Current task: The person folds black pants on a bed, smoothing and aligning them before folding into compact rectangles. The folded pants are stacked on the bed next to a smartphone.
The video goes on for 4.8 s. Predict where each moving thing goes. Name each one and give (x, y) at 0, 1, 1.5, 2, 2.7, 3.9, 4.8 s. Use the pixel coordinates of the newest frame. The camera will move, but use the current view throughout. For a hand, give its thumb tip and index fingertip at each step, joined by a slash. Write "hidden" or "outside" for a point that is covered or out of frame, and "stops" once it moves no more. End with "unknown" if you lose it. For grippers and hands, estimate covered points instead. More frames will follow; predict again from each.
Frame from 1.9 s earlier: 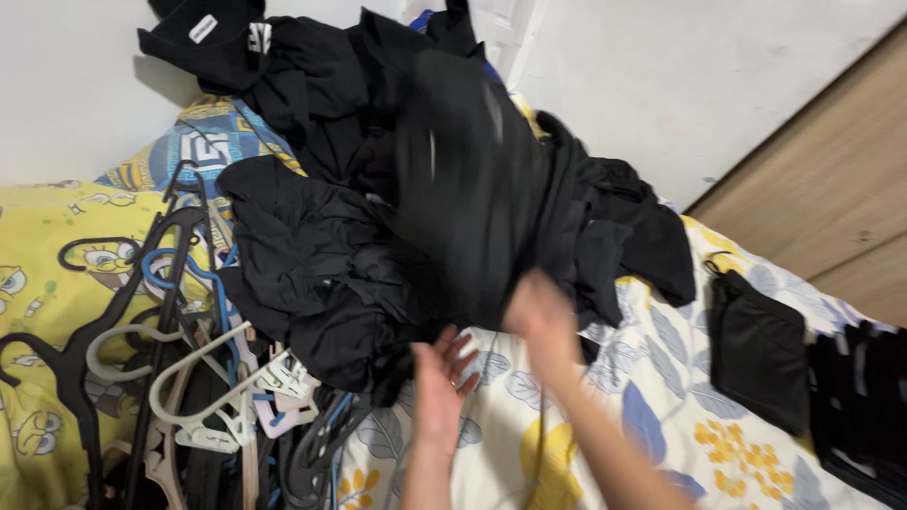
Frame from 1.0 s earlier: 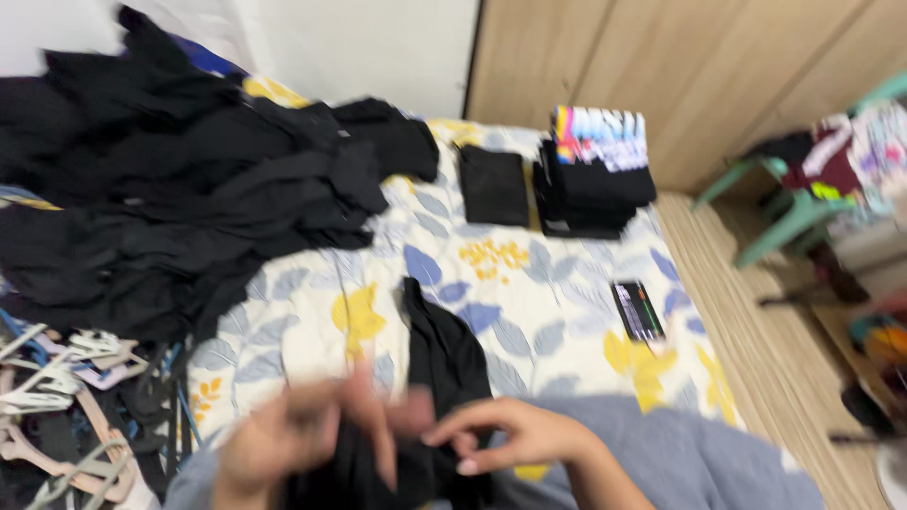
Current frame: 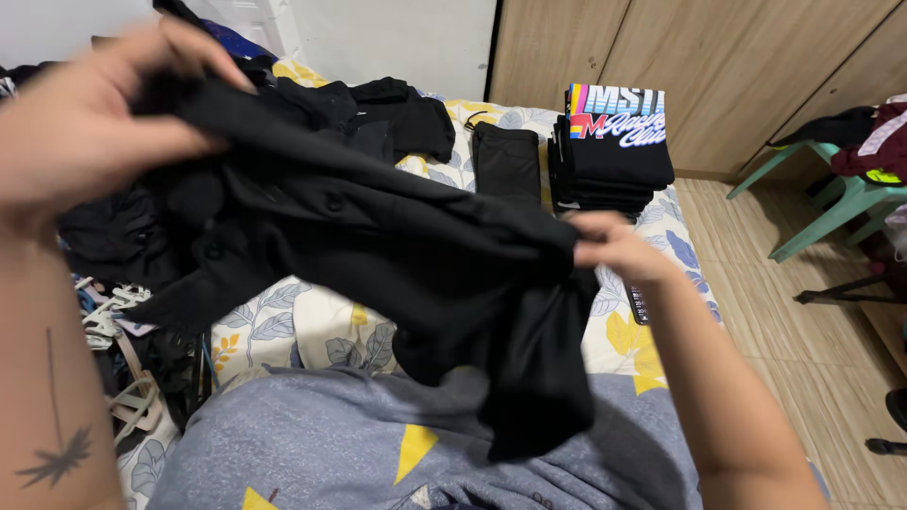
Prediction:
black garment with white swoosh logo: (411, 262) (455, 120) (442, 265) (433, 272) (427, 283) (431, 270) (424, 288)
right hand: (571, 257)/(547, 238) (771, 113)/(772, 92) (591, 337)/(580, 315) (611, 352)/(600, 338) (568, 286)/(569, 289) (714, 180)/(719, 172) (613, 324)/(601, 312)

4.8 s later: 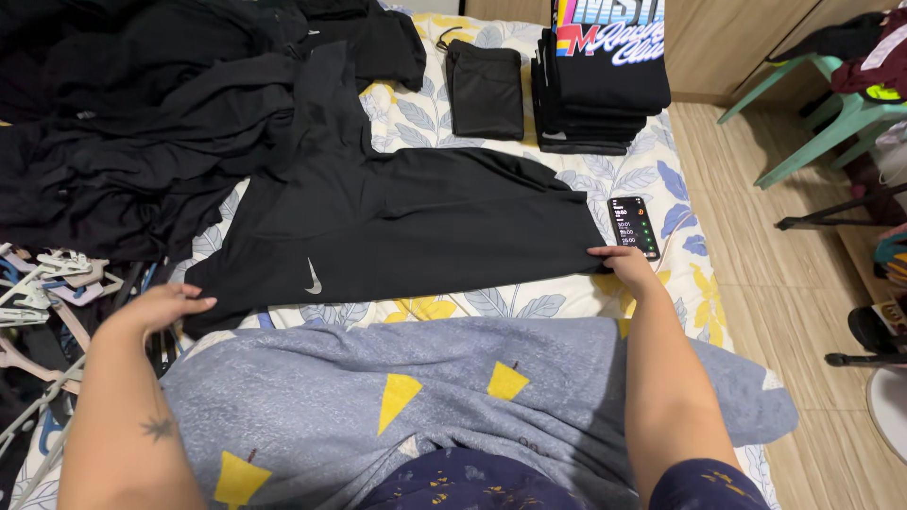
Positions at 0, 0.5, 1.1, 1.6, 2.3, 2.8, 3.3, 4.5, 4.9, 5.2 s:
black garment with white swoosh logo: (404, 234) (402, 234) (393, 237) (396, 237) (375, 273) (396, 223) (396, 223) (372, 245) (396, 247) (396, 239)
left hand: (218, 302)/(204, 293) (201, 310)/(188, 304) (194, 335)/(180, 325) (436, 293)/(426, 259) (429, 224)/(427, 210) (444, 198)/(427, 167) (445, 250)/(441, 220) (231, 232)/(296, 262) (269, 255)/(269, 255) (271, 266)/(256, 244)
right hand: (603, 262)/(590, 251) (596, 277)/(584, 261) (596, 291)/(584, 278) (477, 268)/(464, 249) (562, 182)/(557, 196) (461, 207)/(461, 177) (459, 240)/(459, 209) (329, 285)/(313, 281) (367, 265)/(365, 244) (368, 258)/(367, 236)

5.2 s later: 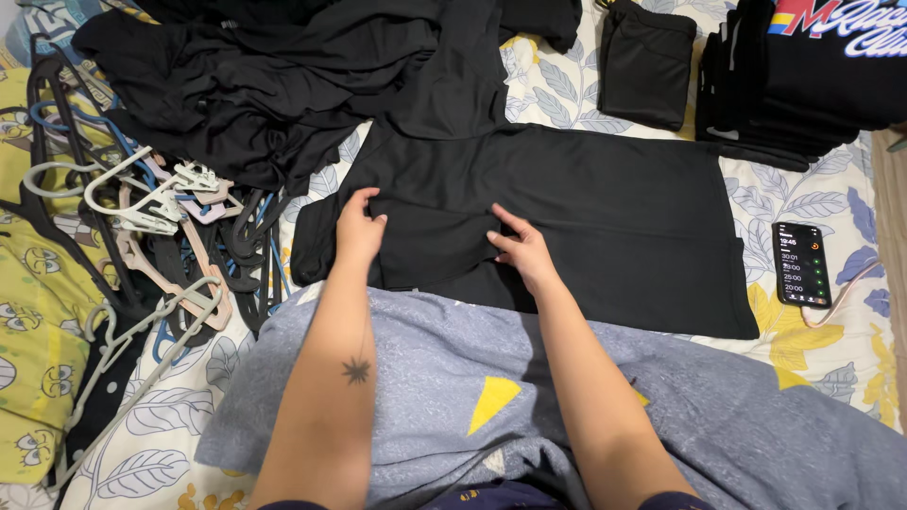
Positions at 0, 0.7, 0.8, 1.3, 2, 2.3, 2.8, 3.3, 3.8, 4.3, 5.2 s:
black garment with white swoosh logo: (524, 220) (525, 221) (525, 221) (525, 221) (525, 221) (525, 221) (525, 221) (525, 221) (525, 221) (542, 233) (516, 239)
left hand: (384, 217)/(374, 190) (495, 279)/(495, 229) (484, 252)/(473, 213) (410, 202)/(391, 205) (535, 285)/(543, 241) (542, 289)/(552, 243) (594, 297)/(590, 250) (611, 359)/(633, 344) (575, 198)/(572, 157) (549, 166)/(542, 145) (311, 224)/(296, 214)
right hand: (492, 234)/(494, 209) (707, 259)/(718, 240) (740, 258)/(744, 245) (746, 253)/(753, 250) (631, 267)/(640, 234) (775, 262)/(811, 247) (618, 264)/(628, 227) (702, 224)/(731, 195) (644, 189)/(652, 159) (736, 163)/(731, 154) (396, 201)/(381, 195)

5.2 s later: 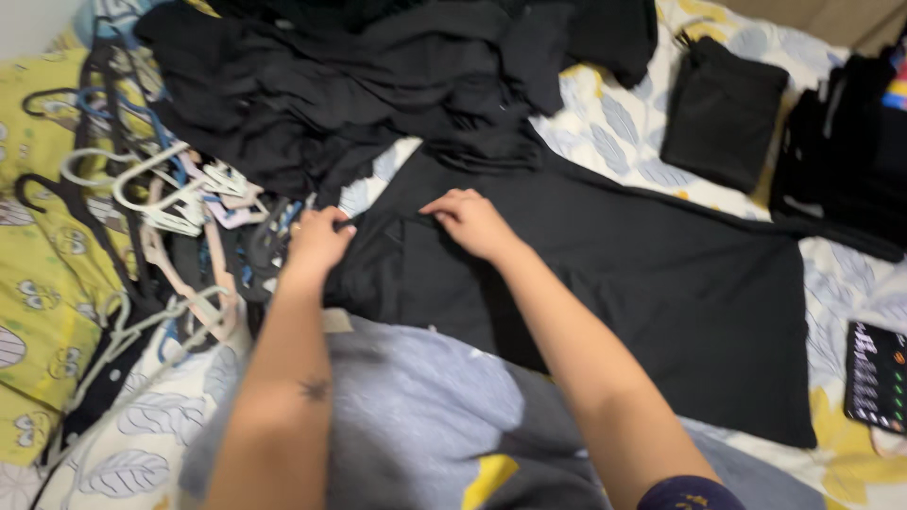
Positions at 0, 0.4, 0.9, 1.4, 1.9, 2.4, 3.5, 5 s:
black garment with white swoosh logo: (560, 276) (561, 260) (561, 260) (561, 260) (561, 260) (584, 248) (570, 267) (560, 278)
left hand: (350, 226)/(337, 213) (379, 248)/(369, 251) (351, 255)/(342, 261) (277, 311)/(270, 304) (395, 201)/(395, 181) (403, 257)/(390, 248) (670, 355)/(682, 313) (481, 167)/(496, 151)
right hand: (439, 218)/(424, 210) (380, 237)/(366, 208) (549, 238)/(539, 224) (674, 249)/(662, 237) (629, 316)/(619, 301) (592, 328)/(584, 317) (817, 319)/(832, 312) (795, 247)/(797, 232)

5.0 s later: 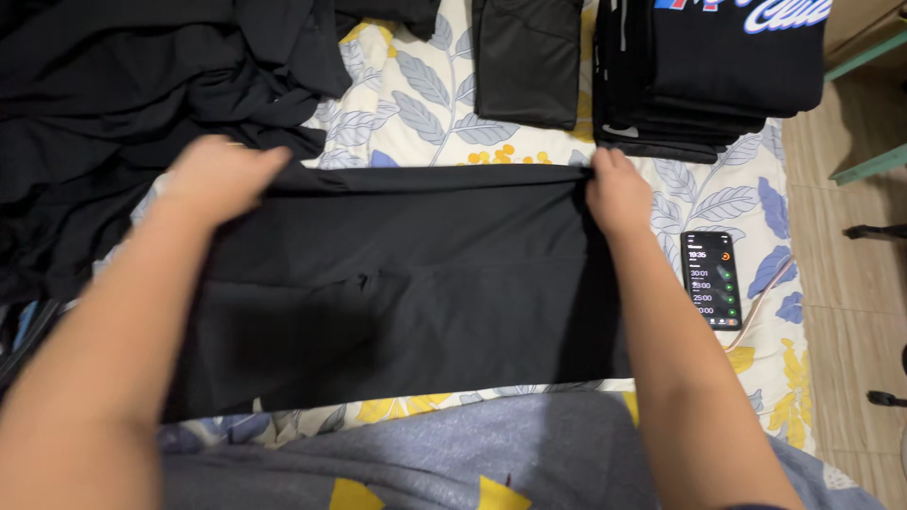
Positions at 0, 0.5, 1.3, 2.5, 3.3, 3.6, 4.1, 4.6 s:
black garment with white swoosh logo: (383, 283) (380, 315) (348, 308) (373, 319) (373, 324) (373, 324) (373, 324) (388, 296)
left hand: (259, 189)/(270, 167) (186, 306)/(198, 269) (227, 394)/(234, 354) (130, 262)/(125, 265) (401, 334)/(398, 284) (418, 334)/(411, 282) (511, 322)/(521, 294) (517, 328)/(527, 296)
right hand: (597, 180)/(594, 166) (626, 268)/(618, 254) (632, 309)/(625, 277) (623, 231)/(627, 231) (523, 288)/(527, 245) (646, 244)/(660, 221) (561, 315)/(536, 303) (645, 268)/(631, 251)

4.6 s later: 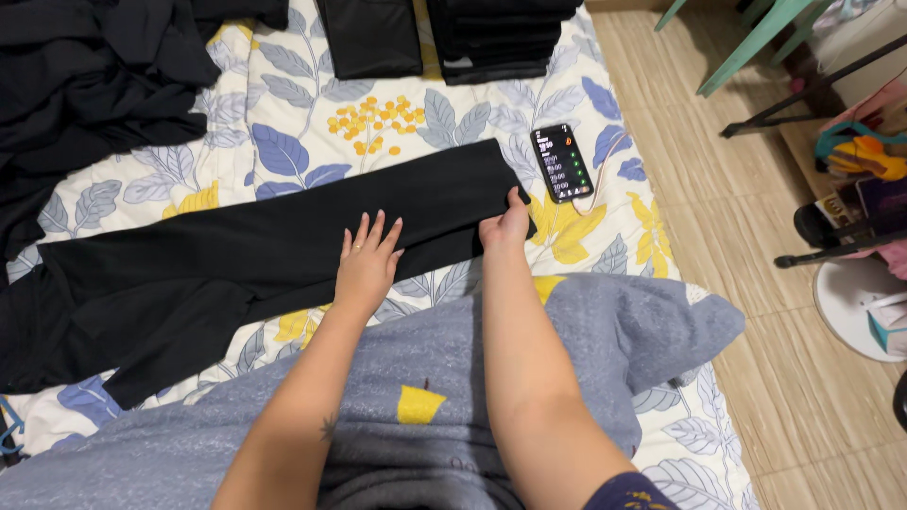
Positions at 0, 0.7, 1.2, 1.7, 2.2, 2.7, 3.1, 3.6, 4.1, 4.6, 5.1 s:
black garment with white swoosh logo: (276, 252) (268, 261) (268, 261) (268, 261) (239, 272) (237, 275) (247, 256) (255, 254) (225, 269) (219, 272) (208, 278)
left hand: (399, 253)/(399, 222) (402, 233)/(382, 191) (66, 279)/(56, 263) (70, 336)/(56, 337) (41, 298)/(33, 286) (47, 285)/(34, 270) (75, 271)/(135, 286) (117, 288)/(82, 259) (105, 341)/(40, 289) (89, 318)/(75, 275) (81, 322)/(36, 276)
right hand: (514, 188)/(501, 178) (439, 191)/(451, 160) (361, 169)/(357, 143) (39, 246)/(31, 238) (40, 222)/(41, 212) (226, 272)/(192, 258) (166, 247)/(176, 241) (210, 247)/(239, 186) (204, 267)/(198, 230) (194, 277)/(171, 245) (113, 330)/(98, 272)

